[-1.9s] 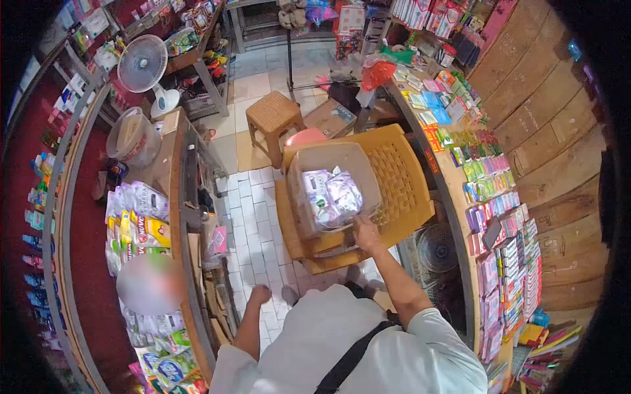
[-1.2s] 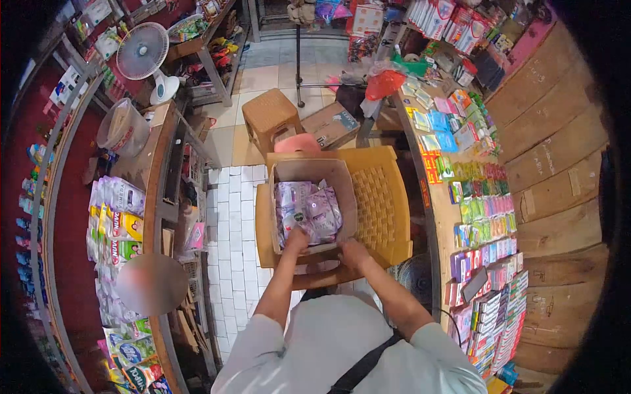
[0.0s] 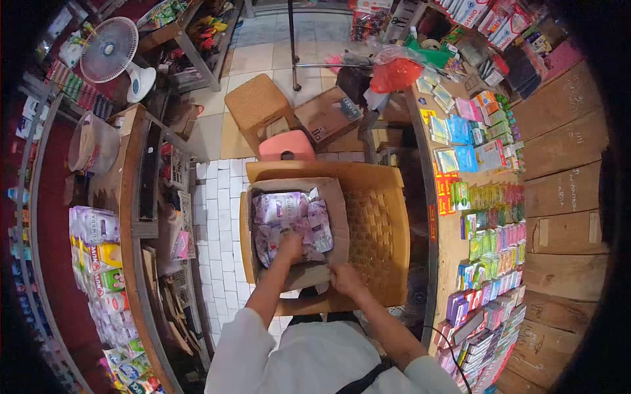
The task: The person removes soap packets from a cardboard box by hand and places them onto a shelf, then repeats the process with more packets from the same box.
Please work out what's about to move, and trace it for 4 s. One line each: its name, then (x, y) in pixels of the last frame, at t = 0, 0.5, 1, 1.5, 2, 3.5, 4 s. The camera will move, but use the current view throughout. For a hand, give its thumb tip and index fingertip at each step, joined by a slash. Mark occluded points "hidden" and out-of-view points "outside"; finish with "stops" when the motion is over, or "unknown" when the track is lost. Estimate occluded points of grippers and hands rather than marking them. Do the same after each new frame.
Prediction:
purple Yumeda soap pouch: (299, 244) (309, 242) (331, 262) (339, 260) (338, 258) (117, 353) (57, 312)
pink Yumeda soap pouch: hidden hidden (293, 248) (285, 266) (288, 318) (146, 383) (100, 334)
left hand: (300, 244)/(301, 239) (284, 239)/(285, 234) (292, 257)/(288, 255) (284, 272)/(282, 274) (298, 350)/(297, 347) (141, 386)/(144, 381) (94, 338)/(90, 322)
right hand: (332, 276)/(330, 267) (326, 254)/(326, 242) (338, 273)/(345, 276) (344, 267)/(349, 270) (329, 255)/(315, 253) (116, 360)/(116, 353) (47, 312)/(51, 303)

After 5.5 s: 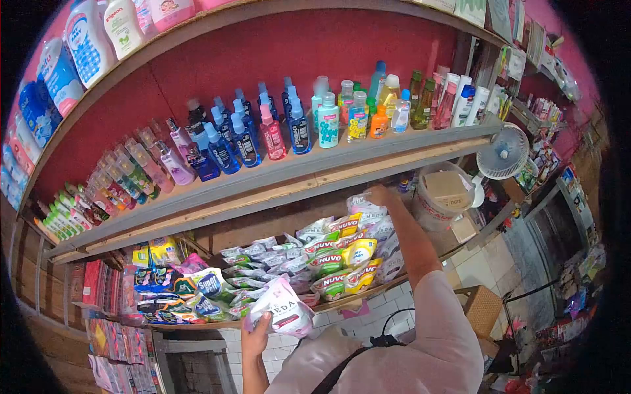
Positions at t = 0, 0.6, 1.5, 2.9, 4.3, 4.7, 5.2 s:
purple Yumeda soap pouch: (365, 206) (369, 209) (377, 204) (377, 204) hidden hidden hidden
pink Yumeda soap pouch: (282, 308) (293, 293) (336, 202) (348, 204) hidden hidden hidden
left hand: (266, 313)/(267, 304) (279, 296)/(278, 289) (330, 212)/(333, 201) (337, 212)/(336, 208) outside/(333, 393) outside outside/(392, 393)
right hand: (364, 199)/(365, 195) (374, 200)/(370, 196) (348, 189)/(333, 189) (437, 251)/(432, 251) outside stops

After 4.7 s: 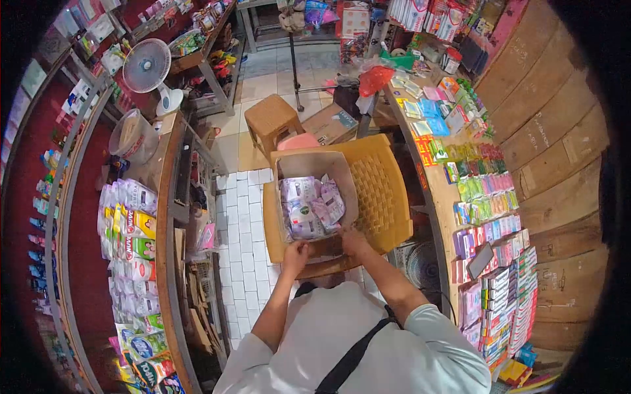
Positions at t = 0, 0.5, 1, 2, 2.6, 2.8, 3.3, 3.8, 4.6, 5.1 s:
purple Yumeda soap pouch: hidden hidden hidden (336, 212) (342, 210) (342, 203) (339, 209) (320, 238) (167, 273) (118, 264)
white Dettol soap pouch: (305, 215) (305, 215) (305, 215) (305, 215) (300, 206) (296, 200) (316, 230) (295, 272) (170, 314) (132, 313)
left hand: (307, 246)/(307, 243) (298, 219)/(292, 218) (289, 225)/(288, 227) (314, 209)/(317, 212) (295, 204)/(294, 206) (300, 200)/(294, 199) (315, 216)/(319, 191) (299, 242)/(292, 242) (152, 270)/(149, 272) (115, 271)/(117, 271)
right hand: (348, 243)/(342, 232) (345, 239)/(341, 229) (346, 228)/(345, 225) (337, 215)/(339, 216) (343, 216)/(347, 214) (347, 209)/(350, 206) (338, 206)/(339, 199) (317, 232)/(315, 228) (166, 306)/(167, 285) (129, 283)/(134, 278)

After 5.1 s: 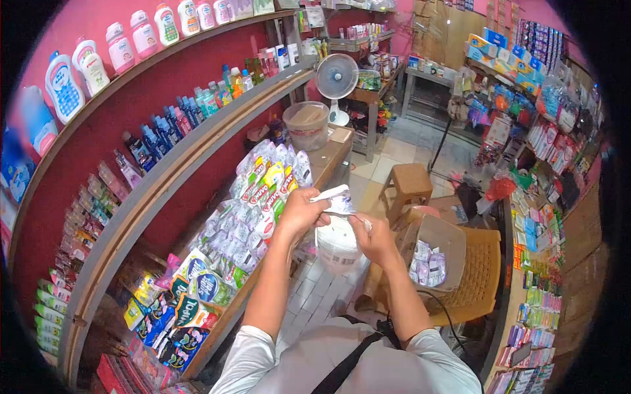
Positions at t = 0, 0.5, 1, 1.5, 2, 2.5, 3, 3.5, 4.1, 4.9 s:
purple Yumeda soap pouch: (337, 201) (296, 222) (297, 220) (287, 209) (300, 187) (327, 143) (326, 120) (306, 107) (308, 138) (305, 144)
white Dettol soap pouch: (338, 244) (367, 193) (329, 152) (316, 152) (317, 151) (317, 158) stops
left hand: (328, 204)/(326, 205) (289, 217)/(289, 219) (289, 217)/(291, 219) (278, 206)/(281, 207) (293, 185)/(295, 184) (319, 136)/(320, 137) (315, 110)/(311, 114) (301, 96)/(298, 97) (304, 134)/(303, 133) (302, 144)/(299, 141)
right hand: (353, 220)/(351, 221) (368, 175)/(375, 180) (334, 138)/(335, 144) (316, 139)/(316, 143) (309, 148)/(313, 151) (323, 145)/(317, 161) (329, 134)/(320, 138) (312, 124)/(319, 114) (324, 143)/(317, 133) (346, 152)/(348, 141)

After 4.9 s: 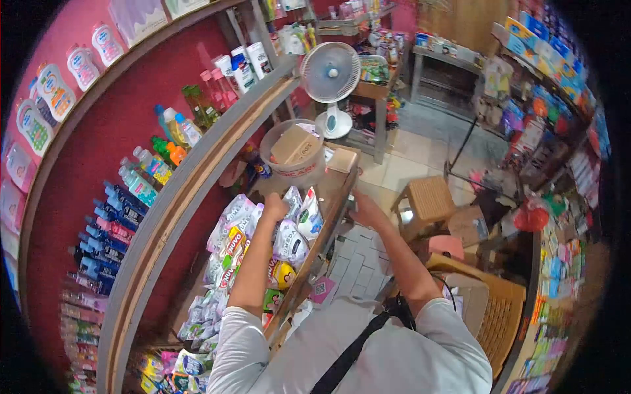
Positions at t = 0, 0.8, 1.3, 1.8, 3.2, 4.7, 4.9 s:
purple Yumeda soap pouch: hidden (440, 303) (440, 303) (440, 303) (462, 318) (468, 351) (472, 350)
left hand: (287, 204)/(283, 196) (346, 343)/(346, 339) (400, 364)/(400, 359) (442, 347)/(443, 346) (456, 314)/(454, 314) (441, 324)/(441, 324) (449, 315)/(450, 317)
right hand: (351, 212)/(352, 192) (419, 344)/(422, 340) (441, 373)/(452, 361) (451, 363)/(458, 353) (470, 325)/(471, 324) (474, 356)/(473, 355) (478, 353)/(474, 354)

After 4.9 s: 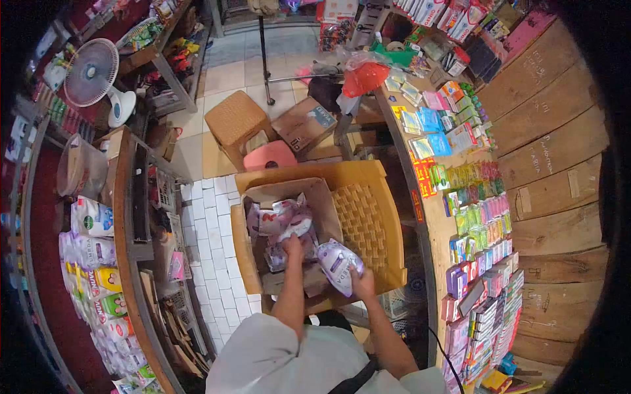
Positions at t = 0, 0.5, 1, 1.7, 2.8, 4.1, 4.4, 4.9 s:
purple Yumeda soap pouch: (339, 265) (326, 295) outside (91, 362) (29, 225) (77, 223) (67, 223) (67, 223)
purple Yumeda soap pouch: (296, 230) (282, 284) (233, 374) (118, 378) (69, 339) (38, 282) (30, 249) (49, 209)
left hand: (294, 232)/(298, 232) (262, 285)/(261, 284) (204, 359)/(205, 349) (78, 362)/(80, 359) (60, 339)/(62, 338) (33, 286)/(36, 288) (21, 251)/(23, 251) (32, 212)/(32, 211)
right hand: (350, 267)/(349, 268) (345, 294)/(344, 290) outside (93, 367)/(86, 347) (27, 206)/(26, 209) (72, 215)/(72, 219) (48, 215)/(51, 218) (57, 208)/(55, 211)

